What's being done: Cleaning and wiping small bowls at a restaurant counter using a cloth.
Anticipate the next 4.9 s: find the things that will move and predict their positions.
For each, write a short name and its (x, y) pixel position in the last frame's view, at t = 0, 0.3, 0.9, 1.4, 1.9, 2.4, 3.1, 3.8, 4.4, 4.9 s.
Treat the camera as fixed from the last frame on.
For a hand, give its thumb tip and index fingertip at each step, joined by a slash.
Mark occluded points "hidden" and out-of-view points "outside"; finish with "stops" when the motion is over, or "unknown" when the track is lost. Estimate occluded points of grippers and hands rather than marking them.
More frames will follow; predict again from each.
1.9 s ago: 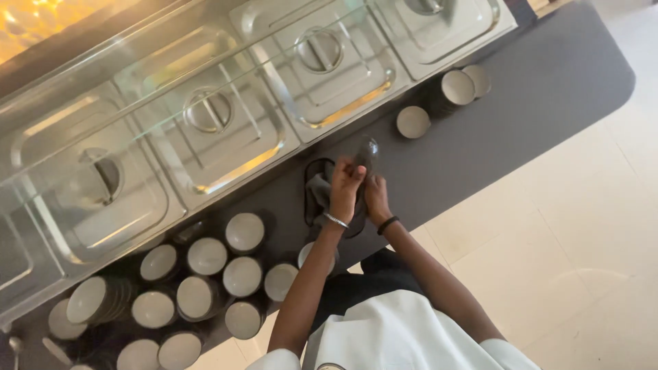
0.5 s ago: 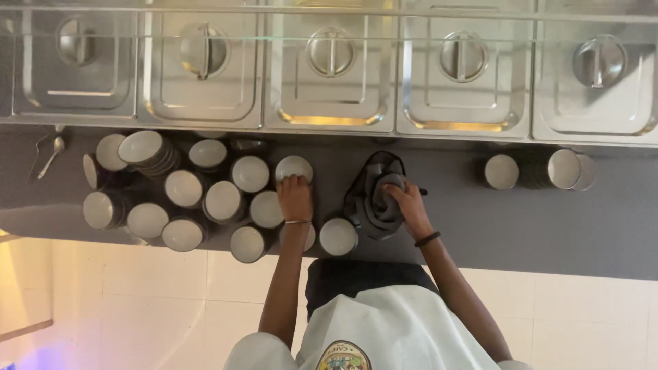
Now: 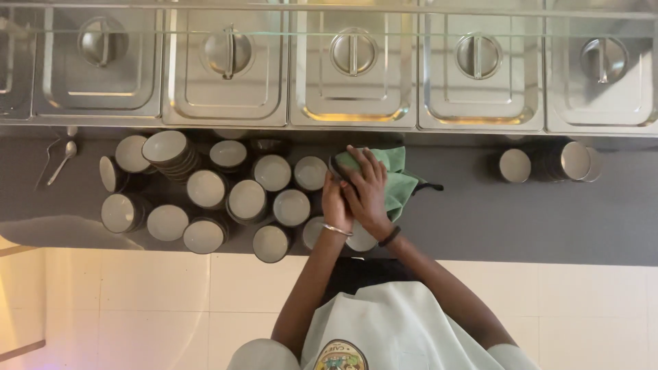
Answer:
grey and green cloth: (391, 180) (378, 175) (386, 192) (411, 171) (382, 179) (389, 181) (395, 176) (413, 178) (404, 170) (385, 197)
small dark bowl with pale inside: (344, 168) (360, 177) (369, 171) (361, 162) (359, 159) (364, 173) (375, 168) (382, 171) (374, 169) (403, 167)
left hand: (337, 171)/(341, 170) (347, 173)/(348, 181) (340, 162)/(359, 156) (335, 150)/(359, 140) (343, 143)/(350, 137) (351, 149)/(364, 144) (364, 144)/(379, 142) (365, 150)/(381, 144) (365, 166)/(372, 158) (373, 160)/(387, 153)
right hand: (337, 177)/(345, 159) (385, 148)/(374, 156) (409, 141)/(390, 145) (451, 158)/(436, 151) (368, 189)/(370, 159) (394, 166)/(371, 157) (404, 170)/(383, 153) (372, 203)/(385, 180) (391, 164)/(404, 155) (428, 160)/(405, 157)

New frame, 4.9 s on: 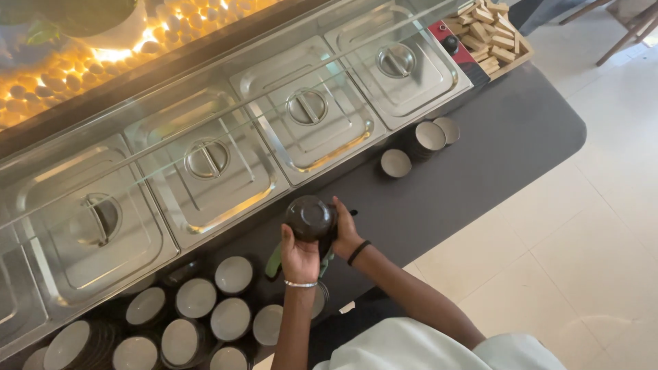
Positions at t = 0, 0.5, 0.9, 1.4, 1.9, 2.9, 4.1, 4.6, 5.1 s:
grey and green cloth: (321, 247) (327, 212) (307, 246) (304, 248) (310, 244) (282, 234) (290, 256) (274, 268) (273, 281)
small dark bowl with pale inside: (309, 218) (281, 194) (391, 178) (384, 179) stops
small dark bowl with pale inside: (233, 274) (233, 274) (233, 274) (233, 274) (218, 286) (238, 279) (249, 287) (251, 279) (253, 280)
left hand: (283, 227)/(292, 214) (250, 215)/(259, 201) (399, 198)/(397, 193) (381, 199)/(377, 178) (250, 285)/(243, 285) (258, 262)/(259, 270) (238, 272)/(249, 247) (248, 250)/(251, 237) (246, 251)/(255, 239)
right hand: (335, 196)/(317, 205) (357, 186)/(328, 191) (332, 249)/(335, 257) (344, 246)/(343, 252) (315, 244)/(311, 246) (272, 222)/(270, 219) (279, 247)/(284, 244) (274, 296)/(261, 255) (281, 301)/(279, 287)

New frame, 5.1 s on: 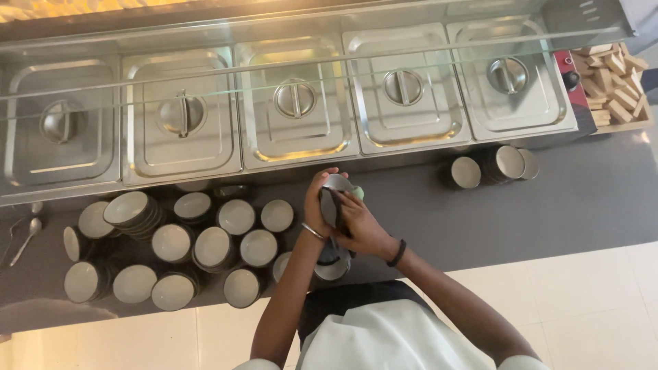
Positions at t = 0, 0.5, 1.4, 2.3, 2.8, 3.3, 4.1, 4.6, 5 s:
grey and green cloth: (335, 214) (343, 217) (361, 188) (335, 221) (331, 230) (346, 215) (364, 202) (390, 187) (353, 206)
small dark bowl with pale inside: (335, 195) (336, 195) (355, 188) (449, 174) (444, 174) (453, 176) stops
small dark bowl with pale inside: (331, 263) (331, 263) (331, 263) (331, 263) (331, 263) (306, 262) (307, 234) (299, 213) (303, 217)
left hand: (324, 177)/(335, 171) (328, 177)/(335, 172) (339, 183)/(348, 183) (452, 197)/(448, 188) (436, 208)/(442, 190) (325, 250)/(320, 245) (326, 247)/(331, 229) (317, 236)/(312, 222) (313, 223)/(300, 224)
right hand: (335, 234)/(339, 221) (342, 229)/(341, 209) (354, 190)/(365, 173) (403, 217)/(392, 217) (398, 227)/(390, 232) (376, 187)/(385, 196) (406, 177)/(405, 187) (444, 165)/(437, 168) (373, 179)/(369, 183)

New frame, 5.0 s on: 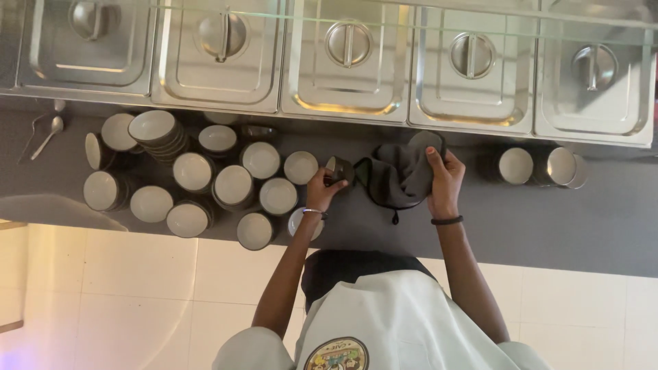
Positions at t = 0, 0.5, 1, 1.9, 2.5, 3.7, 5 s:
grey and green cloth: (401, 173) (396, 165) (391, 156) (386, 163) (395, 165) (396, 164) (411, 169)
small dark bowl with pale inside: (340, 172) (358, 154) (366, 154) (377, 155) (377, 162) (381, 163) (386, 163)
left hand: (346, 179)/(332, 177) (347, 158)/(356, 150) (346, 152)/(360, 152) (359, 142)/(362, 130) (379, 143)/(382, 137) (375, 147)/(378, 144) (373, 135)/(385, 139)
right hand: (431, 149)/(425, 151) (359, 145)/(361, 133) (380, 154)/(380, 137) (378, 153)/(379, 146) (377, 184)/(372, 176) (371, 187)/(366, 179) (372, 202)/(377, 178)

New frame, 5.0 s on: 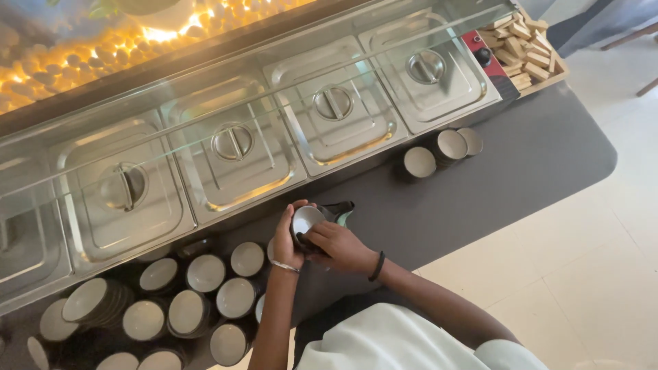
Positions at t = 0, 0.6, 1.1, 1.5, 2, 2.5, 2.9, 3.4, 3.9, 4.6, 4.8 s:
grey and green cloth: (329, 218) (355, 199) (355, 233) (354, 228) (341, 223) (358, 238) (321, 251) (319, 262) (315, 259) (274, 263) (287, 254)
small dark bowl with pale inside: (307, 223) (328, 208) (344, 212) (332, 210) (329, 219) (335, 226) (399, 203) (401, 195) (398, 184) stops
small dark bowl with pale inside: (279, 250) (279, 250) (279, 250) (279, 250) (279, 250) (279, 250) (279, 250) (279, 250) (254, 278) (244, 269) (244, 270)
left hand: (289, 206)/(302, 203) (326, 218)/(329, 206) (323, 210)/(329, 211) (310, 200)/(326, 196) (321, 196)/(335, 193) (318, 216)/(329, 222) (412, 221)/(405, 212) (409, 216)/(412, 197) (281, 269)/(258, 262) (238, 270)/(244, 268) (233, 268)/(239, 272)
right hand: (311, 261)/(306, 239) (332, 202)/(332, 195) (367, 195)/(354, 197) (367, 189)/(349, 198) (331, 250)/(337, 231) (367, 227)/(368, 220) (349, 263)/(351, 253) (356, 270)/(360, 256) (336, 244)/(344, 242) (226, 274)/(228, 261) (258, 232)/(262, 229)

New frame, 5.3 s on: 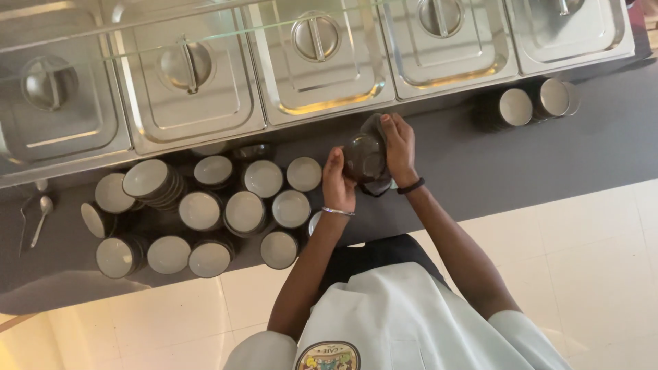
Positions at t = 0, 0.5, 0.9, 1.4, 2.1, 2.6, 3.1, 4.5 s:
grey and green cloth: (377, 154) (386, 161) (389, 166) (390, 163) (403, 167) (396, 178) (417, 177) (388, 169)
small dark bowl with pale inside: (364, 158) (356, 164) (364, 157) (370, 161) (483, 153) (527, 120) (520, 116) (520, 116)
small dark bowl with pale inside: hidden hidden hidden hidden (355, 175) (355, 175) (355, 175) (352, 161)
left hand: (337, 152)/(347, 156) (341, 141)/(355, 132) (347, 140)/(359, 130) (354, 138)/(360, 140) (469, 155)/(457, 159) (521, 142)/(521, 138) (425, 143)/(423, 129) (339, 169)/(344, 164)
right hand: (388, 116)/(389, 133) (354, 194)/(356, 159) (367, 202)/(364, 176) (393, 180)/(389, 181) (460, 167)/(452, 160) (448, 180)/(441, 177) (452, 163)/(444, 171) (372, 151)/(369, 138)

